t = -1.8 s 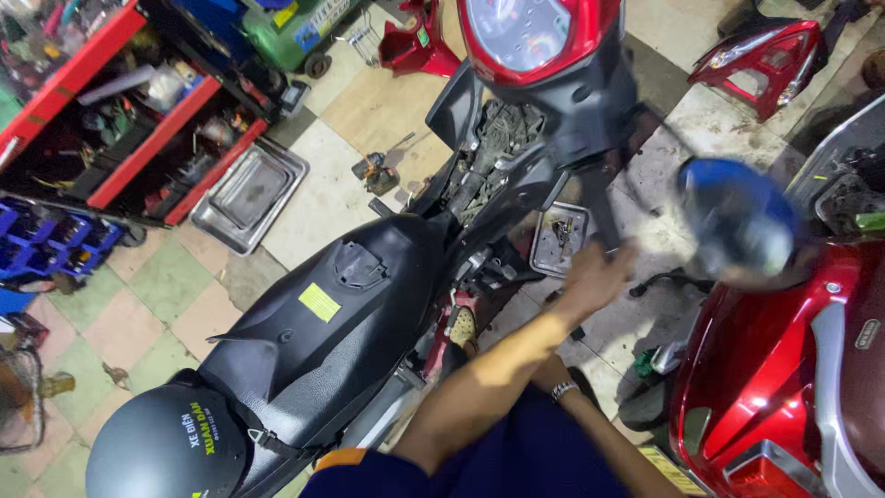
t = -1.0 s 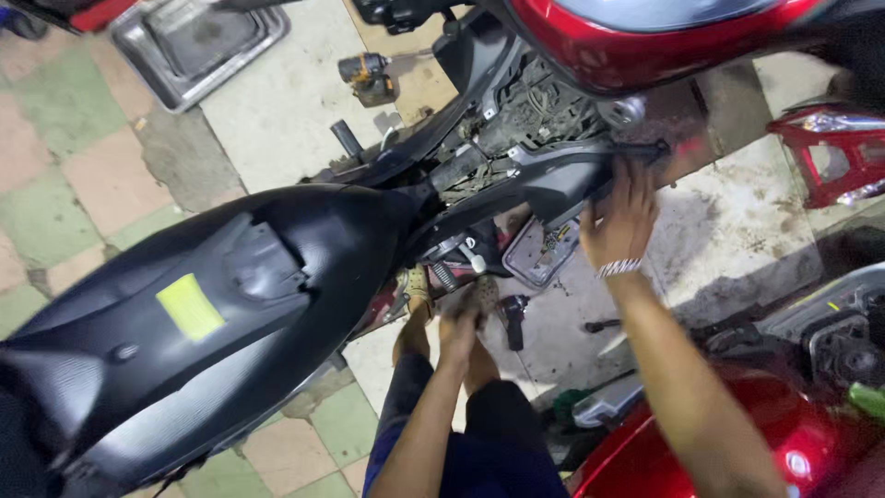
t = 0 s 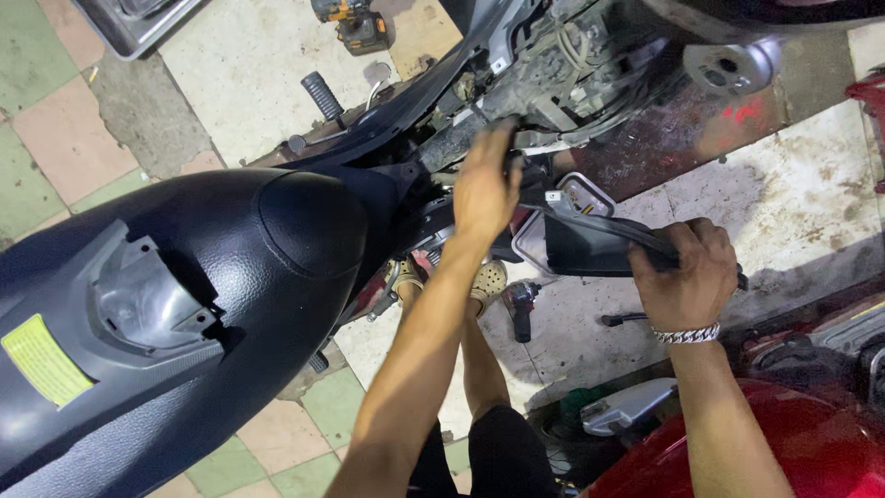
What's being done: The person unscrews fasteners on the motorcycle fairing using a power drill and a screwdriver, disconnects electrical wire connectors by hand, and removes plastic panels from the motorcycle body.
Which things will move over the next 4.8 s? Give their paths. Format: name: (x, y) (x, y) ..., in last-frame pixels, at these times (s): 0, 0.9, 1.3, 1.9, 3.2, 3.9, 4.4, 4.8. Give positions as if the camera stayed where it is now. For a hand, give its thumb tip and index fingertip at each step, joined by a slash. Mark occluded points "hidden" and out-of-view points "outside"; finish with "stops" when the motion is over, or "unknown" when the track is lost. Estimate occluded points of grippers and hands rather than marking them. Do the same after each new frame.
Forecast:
black plastic side fairing panel: (602, 243) (520, 156) (552, 177) (575, 178) (585, 168) stops
small white plug connector: hidden hidden hidden hidden (510, 147) (513, 149) (514, 159) (552, 183)
left hand: (513, 165)/(502, 135) (540, 171)/(545, 141) (501, 174)/(514, 133) (501, 181)/(498, 157) (478, 167)/(481, 152) (479, 169)/(481, 156) (486, 176)/(490, 165) (481, 176)/(483, 159)
right hand: (635, 251)/(660, 246) (544, 171)/(558, 116) (577, 166)/(585, 137) (538, 182)/(546, 154) (511, 141)/(527, 145) (507, 163)/(532, 161) (500, 170)/(519, 164) (535, 197)/(550, 178)

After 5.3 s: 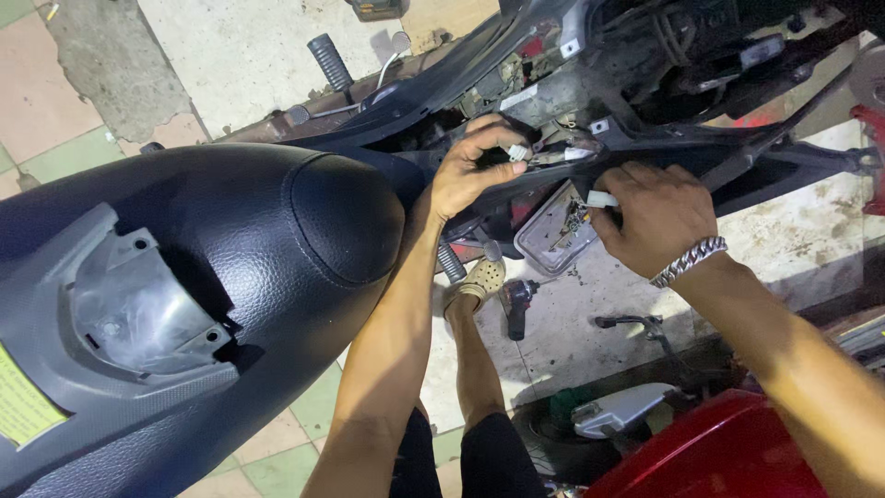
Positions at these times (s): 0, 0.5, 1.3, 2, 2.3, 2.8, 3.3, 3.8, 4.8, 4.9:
small white plug connector: (602, 199) (602, 204) (599, 203) (589, 195) (586, 188) (587, 195) (599, 225) (611, 226) (566, 151) (566, 150)
white wiring harness connector: (519, 152) hidden hidden hidden (505, 148) (549, 169) (544, 178) (541, 179) (551, 149) (552, 148)
left hand: (524, 172)/(527, 149) (495, 116)/(509, 129) (490, 102)/(496, 131) (501, 127)/(479, 144) (503, 161)/(509, 138) (541, 176)/(535, 161) (535, 180)/(539, 168) (533, 178)/(537, 167) (544, 150)/(543, 163) (542, 150)/(541, 161)
right hand: (594, 212)/(607, 194) (597, 216)/(606, 198) (594, 216)/(598, 193) (585, 209)/(585, 183) (586, 198)/(589, 175) (593, 208)/(588, 179) (597, 231)/(587, 201) (601, 230)/(612, 206) (568, 163)/(593, 179) (568, 162)/(591, 177)

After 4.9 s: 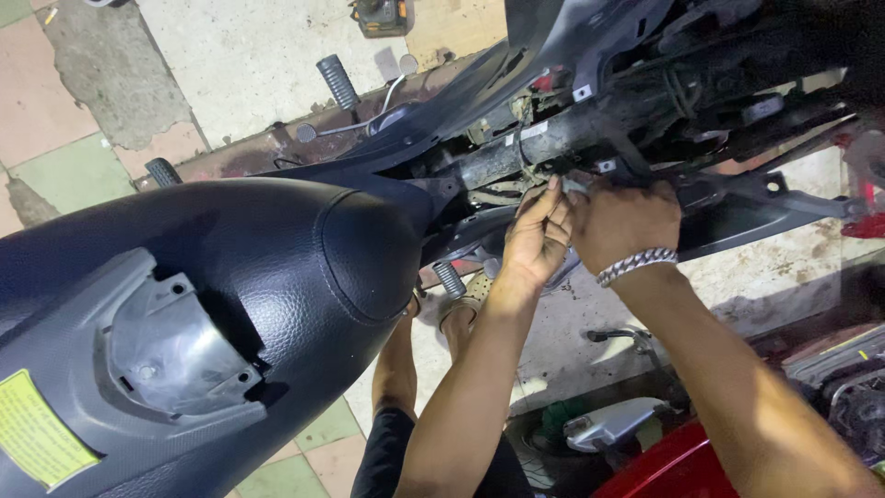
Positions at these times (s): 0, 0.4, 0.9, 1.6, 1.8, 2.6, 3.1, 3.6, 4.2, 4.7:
small white plug connector: (574, 185) (561, 184) (544, 283) (532, 355) (517, 332) (528, 332) hidden hidden hidden hidden
bunch of keys with green tag: (568, 238) (568, 238) (568, 238) (568, 238) (568, 238) (558, 238) (602, 305) (648, 493) (748, 225) (673, 205)
left hand: (550, 182)/(549, 193) (543, 176)/(554, 183) (506, 231)/(523, 228) (544, 262)/(537, 261) (555, 238)/(551, 227) (545, 252)/(549, 243) (610, 313)/(607, 303) (701, 474)/(700, 462) (624, 259)/(636, 239) (547, 233)/(558, 223)
right hand: (576, 197)/(597, 211) (564, 200)/(579, 205) (530, 326)/(574, 280) (533, 338)/(547, 338) (509, 338)/(521, 332) (523, 332)/(530, 322) (591, 373)/(602, 367) (678, 482)/(654, 448) (745, 207)/(714, 221) (741, 162)/(726, 162)

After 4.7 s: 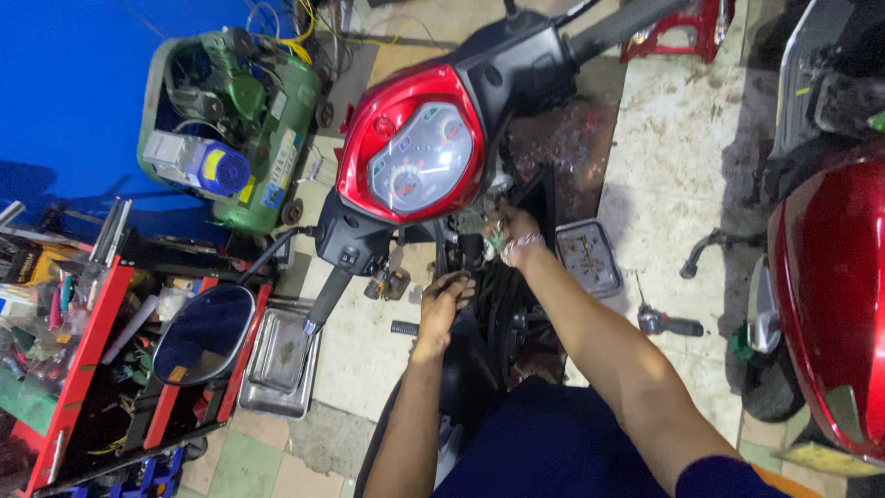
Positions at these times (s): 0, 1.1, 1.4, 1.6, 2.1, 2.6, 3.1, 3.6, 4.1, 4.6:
bunch of keys with green tag: (496, 230) (498, 227) (498, 227) (498, 227) (498, 227) (498, 227) (498, 227) (508, 217) (516, 216) (518, 229)
motorcycle handlebar with red speedometer housing: (419, 155) (418, 153) (444, 159) (449, 157) (450, 155) (448, 154) (451, 150) (444, 158) stops
left hand: (461, 279)/(465, 274) (382, 245)/(315, 241) (363, 218)/(303, 184) (359, 195)/(306, 148) (361, 194)/(305, 153) (358, 196)/(306, 159) (370, 197)/(302, 164) (511, 226)/(504, 215) (514, 203)/(516, 206) (506, 203)/(520, 200)
right hand: (499, 199)/(494, 206) (569, 122)/(594, 40) (588, 218)/(642, 168) (578, 237)/(641, 200) (596, 226)/(643, 196) (596, 225)/(647, 189) (655, 215)/(668, 190) (647, 215)/(661, 190) (622, 231)/(642, 194) (620, 230)/(643, 195)

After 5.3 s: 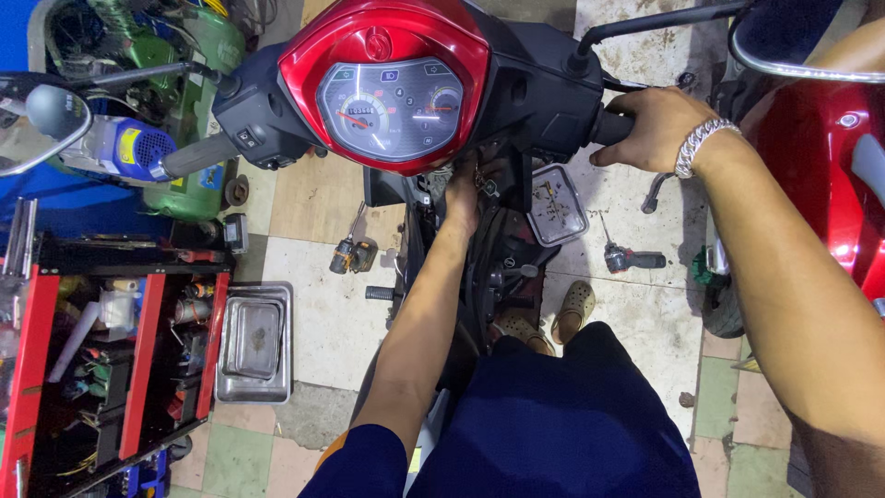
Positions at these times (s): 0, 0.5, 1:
bunch of keys with green tag: (487, 183) (482, 192) (485, 278)
left hand: (469, 153)/(484, 147) (467, 173)/(481, 170) (470, 251)/(480, 251)

